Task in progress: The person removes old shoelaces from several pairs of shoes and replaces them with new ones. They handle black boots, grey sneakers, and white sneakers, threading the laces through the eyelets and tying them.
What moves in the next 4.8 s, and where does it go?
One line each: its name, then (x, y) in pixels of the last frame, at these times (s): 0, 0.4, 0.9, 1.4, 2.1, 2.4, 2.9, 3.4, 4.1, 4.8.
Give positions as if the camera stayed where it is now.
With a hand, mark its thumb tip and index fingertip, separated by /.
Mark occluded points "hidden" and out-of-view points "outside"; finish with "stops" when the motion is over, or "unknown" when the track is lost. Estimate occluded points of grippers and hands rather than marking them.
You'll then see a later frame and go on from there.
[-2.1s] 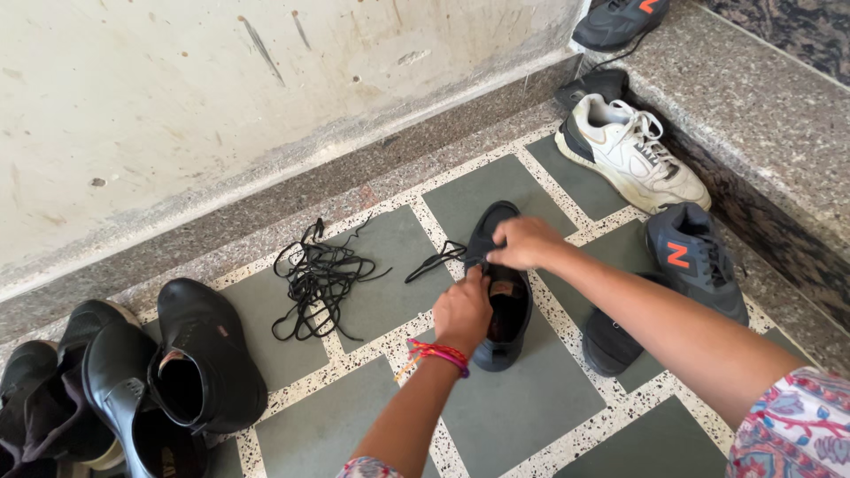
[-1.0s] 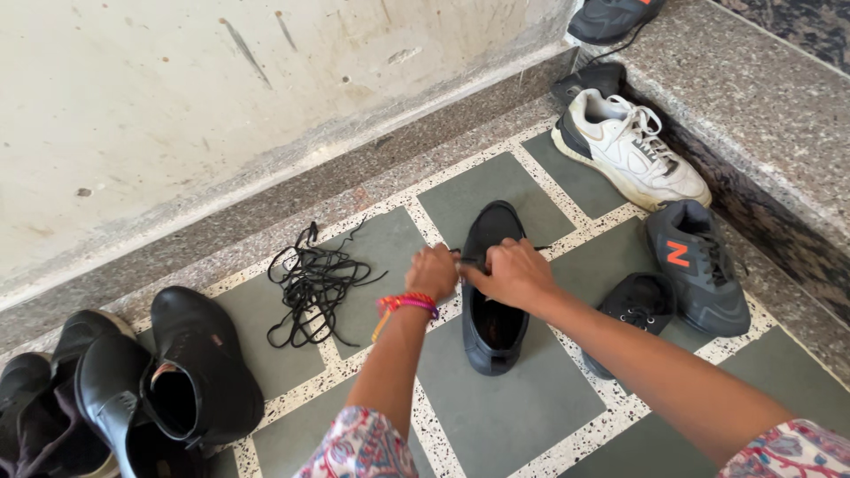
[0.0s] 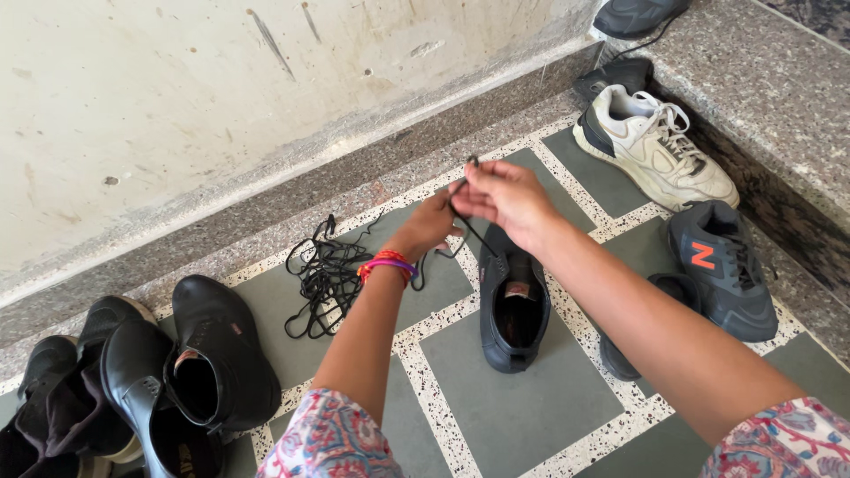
black leather ankle shoe: (513, 292) (513, 292) (513, 292) (515, 287) (504, 282) (433, 254) (257, 298) (80, 373) outside outside
black shoelace: (458, 219) (452, 230) (437, 261) (431, 270) stops
left hand: (457, 201)/(461, 193) (457, 199)/(459, 227) (386, 252)/(379, 240) (512, 294)/(473, 269) (479, 295)/(469, 289) (408, 277)/(403, 264) (252, 326)/(244, 314) (80, 404)/(70, 393) outside outside
right hand: (471, 170)/(465, 176) (476, 169)/(471, 171) (472, 269)/(475, 261) (536, 269)/(533, 250) (541, 282)/(524, 266) (480, 261)/(460, 229) (315, 288)/(308, 249) (165, 370)/(150, 298) outside/(5, 449) outside

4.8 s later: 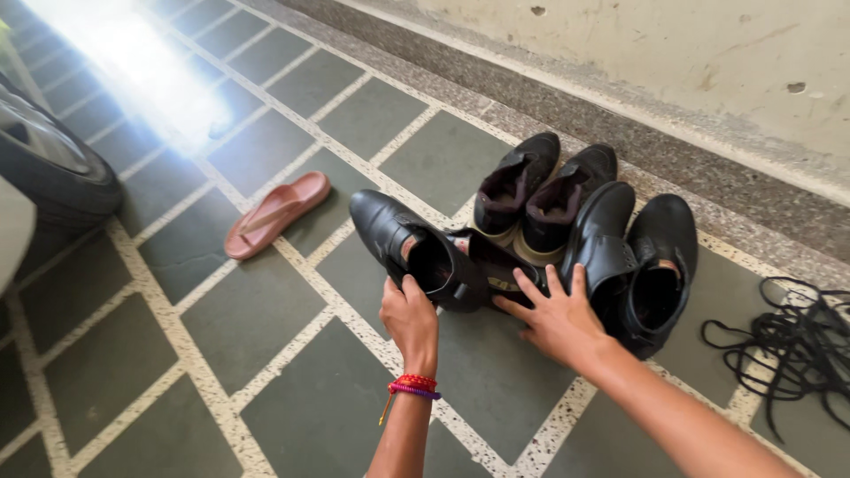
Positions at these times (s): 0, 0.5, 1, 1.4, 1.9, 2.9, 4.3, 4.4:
black leather ankle shoe: (414, 250) (418, 256) (444, 270) (451, 284) (451, 284) hidden hidden hidden
left hand: (404, 269)/(406, 272) (413, 286)/(410, 282) (513, 297)/(484, 317) (737, 254)/(690, 215) outside outside outside outside
right hand: (522, 336)/(493, 294) (511, 270)/(476, 240) (554, 295)/(533, 263) (704, 298)/(690, 247) outside outside outside outside

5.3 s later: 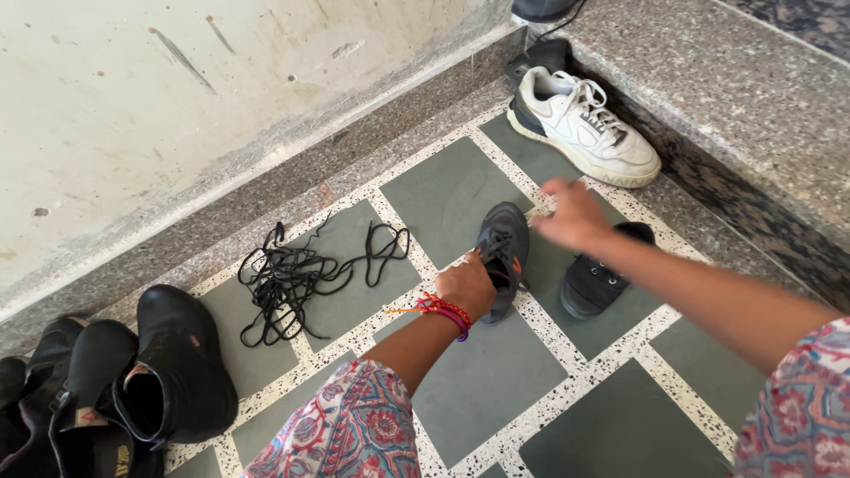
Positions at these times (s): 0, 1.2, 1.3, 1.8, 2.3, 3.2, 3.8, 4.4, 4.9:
grey sneaker with orange N: (501, 259) (508, 254) (507, 253) (503, 250) (506, 252) (512, 255) (514, 251) (522, 262) (534, 274)
grey shoelace: (499, 243) (505, 237) (504, 236) (504, 230) (508, 233) (508, 233) (527, 232) (526, 227) (526, 239)
left hand: (481, 279)/(465, 259) (481, 218)/(478, 224) (476, 203)/(470, 213) (479, 182)/(459, 204) (520, 265)/(487, 243) (500, 267)/(489, 276) (520, 251)/(512, 243) (520, 241)/(512, 232) (536, 263)/(535, 258)
right hand: (534, 217)/(547, 192) (525, 230)/(528, 241) (523, 229)/(531, 246) (525, 191)/(527, 204) (508, 267)/(531, 241) (537, 250)/(535, 239) (534, 259)/(539, 249) (531, 242)/(534, 233) (542, 238)/(558, 233)

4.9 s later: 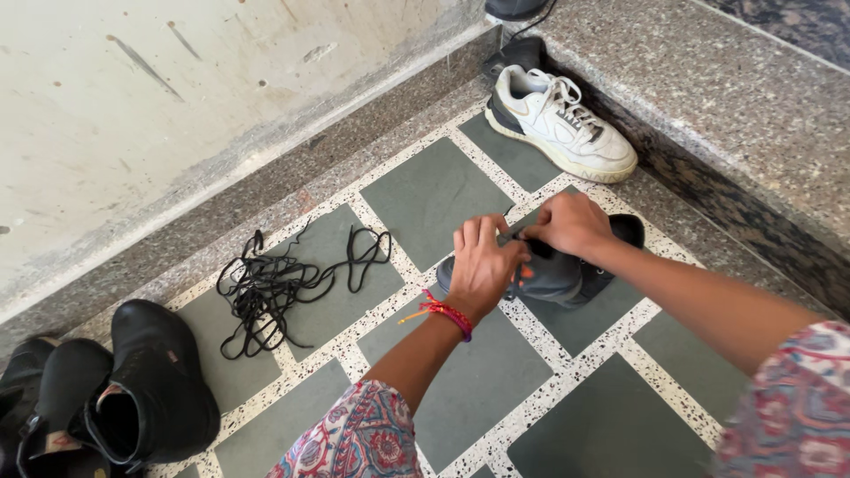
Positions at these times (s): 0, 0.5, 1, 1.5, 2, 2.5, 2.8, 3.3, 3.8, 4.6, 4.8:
grey sneaker with orange N: (521, 272) (520, 271) (480, 267) (484, 269) (480, 275) (467, 260) (462, 261) (463, 266) (472, 266) (475, 264) (480, 261)
grey shoelace: (511, 236) (503, 252) (485, 242) (494, 246) (481, 244) (481, 256) (483, 269) (472, 246) (483, 271) (479, 241) (478, 249)
left hand: (521, 261)/(521, 256) (493, 250)/(491, 226) (486, 247)/(472, 248) (483, 256)/(470, 252) (486, 256)/(471, 246) (460, 246)/(464, 241) (458, 247)/(459, 244) (467, 246)/(468, 242) (473, 245)/(477, 241) (471, 236)/(481, 224) (467, 234)/(466, 220)
right hand: (527, 235)/(544, 230) (508, 245)/(517, 251) (487, 238)/(490, 238) (526, 253)/(535, 248) (491, 245)/(493, 235) (499, 264)/(495, 262) (527, 275)/(520, 278) (476, 250)/(485, 245) (509, 274)/(501, 276) (483, 265)/(504, 277) (480, 264)/(493, 237)

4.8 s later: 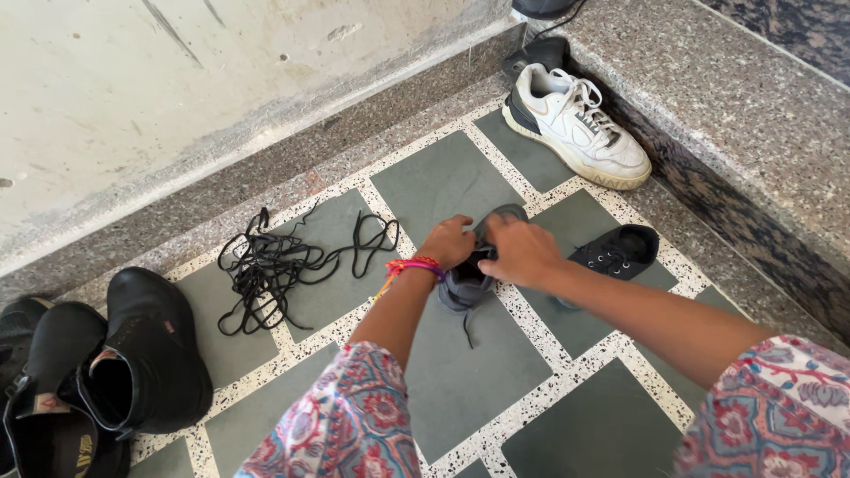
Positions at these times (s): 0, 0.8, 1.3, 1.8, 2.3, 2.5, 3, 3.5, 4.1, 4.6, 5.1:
grey sneaker with orange N: (481, 259) (502, 279) (495, 265) (494, 268) (490, 265) (500, 272) (503, 260) (492, 267) (503, 277) (492, 258) (490, 242)
grey shoelace: (481, 247) (494, 254) (481, 240) (485, 238) (477, 232) (485, 235) (484, 229) (483, 244) (493, 245) (493, 239) (500, 219)
left hand: (469, 232)/(467, 218) (467, 249)/(479, 243) (469, 244)/(470, 228) (476, 204)/(478, 200) (472, 244)/(470, 228) (479, 234)/(475, 232) (463, 227)/(459, 231) (452, 227)/(455, 230) (479, 242)/(481, 239) (464, 226)/(457, 226) (474, 238)/(465, 225)
right hand: (482, 261)/(496, 235) (496, 258)/(494, 263) (498, 252)/(495, 254) (492, 248)/(492, 251) (483, 243)/(483, 233) (490, 240)/(486, 217) (486, 245)/(494, 245) (498, 285)/(495, 289) (480, 252)/(504, 263) (494, 291)/(489, 298) (520, 190)/(541, 167)

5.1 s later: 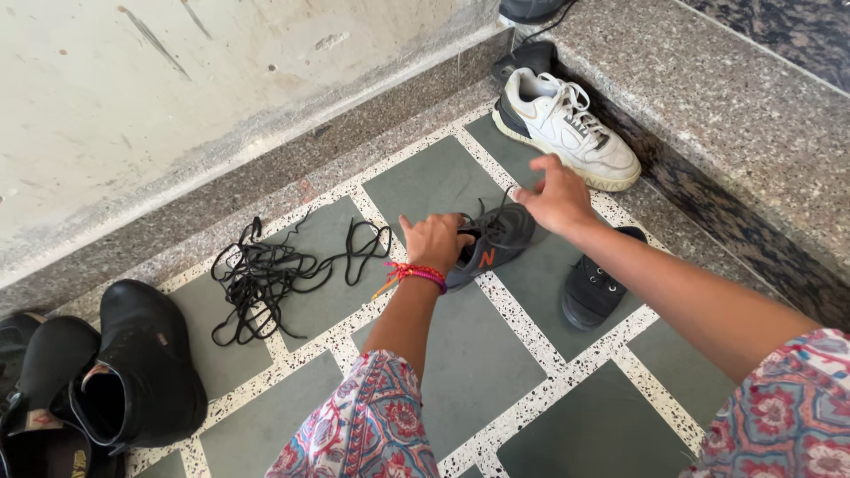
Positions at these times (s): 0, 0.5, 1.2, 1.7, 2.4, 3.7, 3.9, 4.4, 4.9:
grey sneaker with orange N: (486, 244) (481, 246) (504, 251) (499, 258) (494, 264) (494, 286) (495, 278) (494, 268) (496, 265)
grey shoelace: (495, 220) (491, 217) (517, 216) (495, 229) (493, 263) (508, 265) (501, 268) (504, 277) (505, 269)
left hand: (470, 240)/(461, 227) (464, 241)/(454, 236) (505, 257)/(500, 256) (506, 266)/(468, 255) (508, 237)/(482, 238) (512, 290)/(498, 257) (507, 280)/(494, 237) (491, 270)/(496, 229) (496, 271)/(497, 236)
right hand: (515, 191)/(536, 167) (481, 258)/(500, 245) (531, 227)/(535, 220) (515, 232)/(503, 224) (502, 246)/(502, 241) (502, 252)/(509, 270) (506, 261)/(509, 278) (505, 271)/(505, 293) (516, 277)/(519, 296)

